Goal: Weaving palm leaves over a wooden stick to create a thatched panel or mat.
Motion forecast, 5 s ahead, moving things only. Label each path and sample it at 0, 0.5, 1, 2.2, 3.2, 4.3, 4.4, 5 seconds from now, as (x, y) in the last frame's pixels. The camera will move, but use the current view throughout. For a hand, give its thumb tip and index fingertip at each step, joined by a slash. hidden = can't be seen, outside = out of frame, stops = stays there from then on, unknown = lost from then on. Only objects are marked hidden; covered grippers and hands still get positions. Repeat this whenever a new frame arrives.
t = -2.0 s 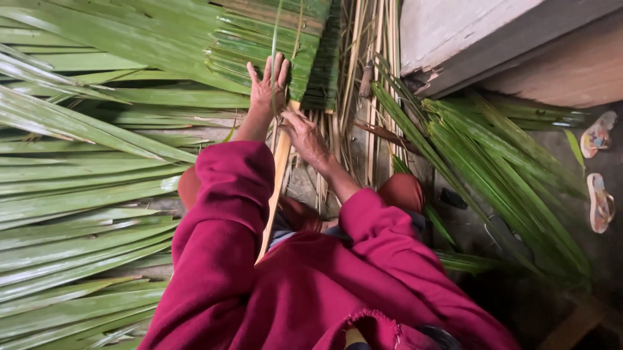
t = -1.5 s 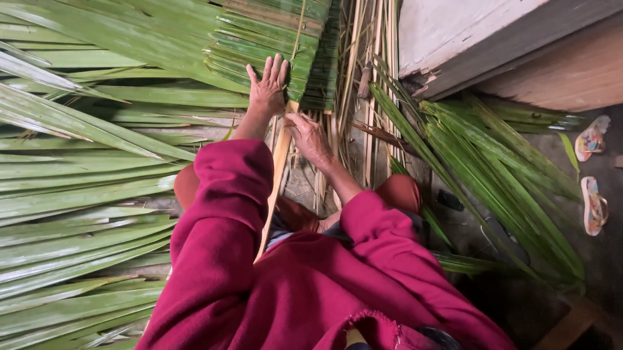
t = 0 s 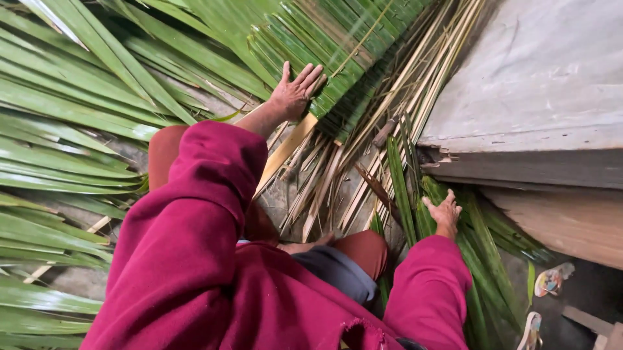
palm thatch panel on a wooden stick: (321, 44) (321, 45) (321, 52) (320, 79) stops
pair of long green palm leaves: hidden (447, 232) (390, 221) (390, 208) (350, 192) (374, 185) stops
dark green palm leaves: hidden (440, 222) (375, 240) (396, 220) (383, 213) hidden hidden hidden
left hand: (306, 103)/(325, 76) (307, 104)/(324, 77) (312, 104)/(325, 75) (378, 233)/(384, 218) (357, 183)/(355, 183) (366, 175)/(365, 175) stops
right hand: (425, 201)/(451, 191) (425, 206)/(439, 211) (385, 163)/(399, 168) (409, 169)/(406, 170) (381, 204)/(399, 203) (373, 148)/(380, 130) (371, 144)/(377, 127) (367, 143)/(370, 125)

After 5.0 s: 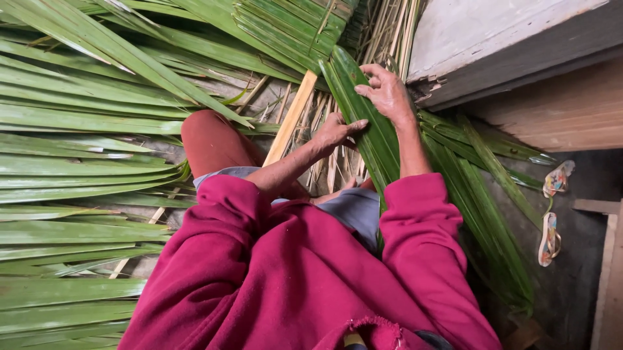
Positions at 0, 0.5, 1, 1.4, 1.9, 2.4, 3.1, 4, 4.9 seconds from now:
palm thatch panel on a wooden stick: (294, 27) (294, 27) (308, 24) (307, 18) outside stops
pair of long green palm leaves: (370, 131) (359, 120) (321, 104) (328, 96) (333, 81) (327, 65) (318, 64) (314, 60) (317, 67)
left hand: (364, 124)/(365, 129) (344, 110)/(346, 112) (281, 81)/(278, 83) (287, 70)/(281, 73) (288, 53)/(283, 60) (290, 44)/(287, 54) (290, 46)/(282, 61) (287, 51)/(284, 56) (302, 62)/(301, 69)
right hand: (360, 90)/(360, 68) (333, 83)/(329, 64) (294, 132)/(303, 132) (296, 119)/(308, 117) (304, 106)/(308, 115) (331, 64)/(345, 58) (326, 61)/(339, 78) (319, 56)/(333, 68) (314, 55)/(337, 67)

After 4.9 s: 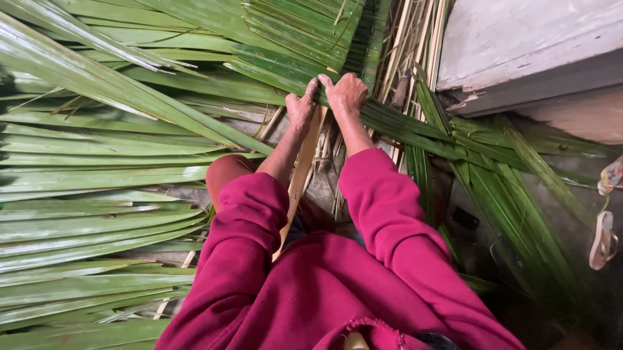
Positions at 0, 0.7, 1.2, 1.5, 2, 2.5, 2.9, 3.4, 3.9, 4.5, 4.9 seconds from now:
palm thatch panel on a wooden stick: (304, 29) (304, 29) (304, 29) (304, 29) (304, 29) (304, 29) (304, 29) (304, 29) (304, 29) (304, 29) (323, 18)
pair of long green palm leaves: (326, 89) (326, 87) (321, 83) (318, 84) (311, 76) (288, 74) (288, 73) (281, 85) (285, 77) (287, 65) (289, 64)
left hand: (311, 86)/(312, 92) (315, 78)/(312, 84) (318, 77)/(313, 85) (324, 78)/(311, 98) (302, 69)/(302, 78) (273, 45)/(263, 61) (276, 42)/(263, 65) (272, 65)/(269, 80) (271, 57)/(276, 74) (273, 38)/(275, 61) (272, 37)/(273, 45)
right hand: (321, 79)/(345, 87) (324, 74)/(341, 84) (323, 69)/(331, 77) (324, 68)/(331, 75) (320, 67)/(327, 71) (329, 78)/(333, 81) (330, 80)/(334, 82) (351, 78)/(350, 76) (351, 77)/(354, 74) (350, 68)/(355, 68) (346, 61)/(343, 64)

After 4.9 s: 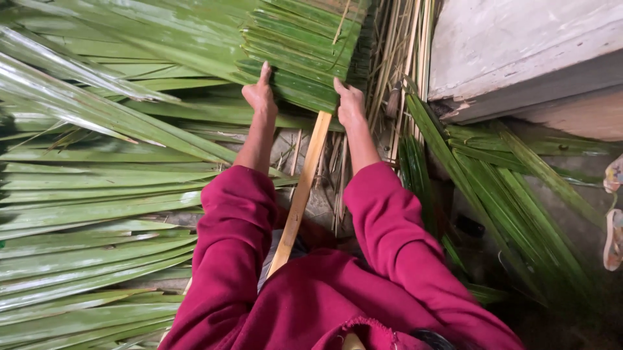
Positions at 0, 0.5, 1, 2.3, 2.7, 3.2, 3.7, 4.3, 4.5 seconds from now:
palm thatch panel on a wooden stick: (304, 49) (303, 51) (302, 49) (307, 25) (308, 34) (302, 44) stops
thin stitching strip: (342, 21) (342, 21) (342, 21) (352, 3) outside (368, 38) (356, 43) (316, 97) (311, 96)
left hand: (267, 65)/(269, 72) (282, 73)/(271, 88) (314, 89)/(306, 97) (314, 83)/(314, 95) (317, 88)/(316, 108) (321, 86)/(310, 99) (319, 88)/(310, 102) (318, 88)/(310, 104) (311, 88)/(306, 101)
right hand: (337, 80)/(335, 84) (334, 90)/(340, 88) (327, 83)/(333, 81) (341, 35)/(344, 34) (363, 26)/(354, 27) (334, 72)/(337, 73) (328, 75)/(332, 77) (323, 82)/(328, 80) (322, 84)/(328, 81)

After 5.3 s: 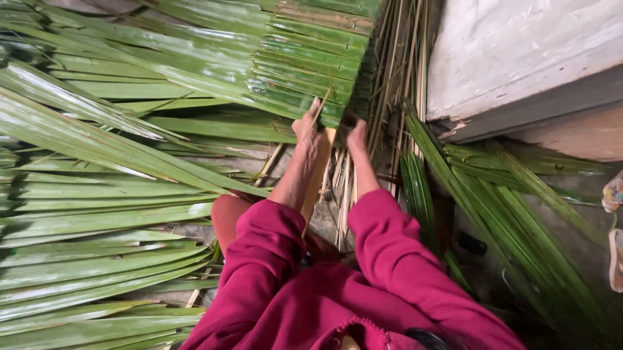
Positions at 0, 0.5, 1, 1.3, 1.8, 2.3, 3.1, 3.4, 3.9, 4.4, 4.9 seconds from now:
palm thatch panel on a wooden stick: (310, 60) (307, 62) (308, 64) (309, 66) (306, 64) (304, 65) (306, 72) (304, 66) (301, 65) (299, 67) (299, 71)
pair of long green palm leaves: (280, 103) (278, 104) (280, 105) (280, 106) (277, 104) (276, 106) (279, 110) (270, 105) (267, 109) stops
thin stitching strip: (322, 105) (321, 105) (327, 91) (329, 89) (329, 89) (329, 97) (330, 103) (326, 101) (320, 103) (316, 108) (328, 110)
left hand: (315, 101)/(311, 114) (313, 100)/(311, 114) (314, 102)/(310, 116) (315, 101)/(311, 116) (312, 99)/(308, 113) (310, 107)/(306, 117) (307, 140)/(301, 140) (300, 120)/(313, 89) (302, 123)/(309, 93) (306, 122)/(309, 93) (306, 119)/(308, 93)
right hand: (349, 115)/(342, 116) (343, 119)/(344, 113) (330, 120)/(331, 111) (328, 120)/(330, 108) (334, 118)/(335, 101) (328, 108)/(325, 110) (318, 116)/(319, 109) (316, 114)/(319, 107) (314, 117)/(316, 110) (308, 127)/(310, 128) (330, 98)/(329, 101)

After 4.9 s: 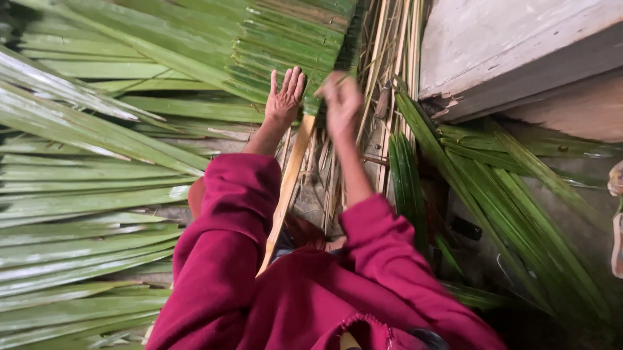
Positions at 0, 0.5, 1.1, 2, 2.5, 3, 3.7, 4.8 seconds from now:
thin stitching strip: (323, 89) (319, 68) (310, 71) (307, 80) (306, 80) (306, 80) (300, 88) (303, 97)
right hand: (325, 76)/(325, 80) (324, 66)/(321, 62) (318, 63)/(311, 62) (299, 99)/(305, 101) (291, 103)/(300, 101) (293, 108)/(298, 100) (294, 107)/(298, 106) (295, 111)/(298, 114)

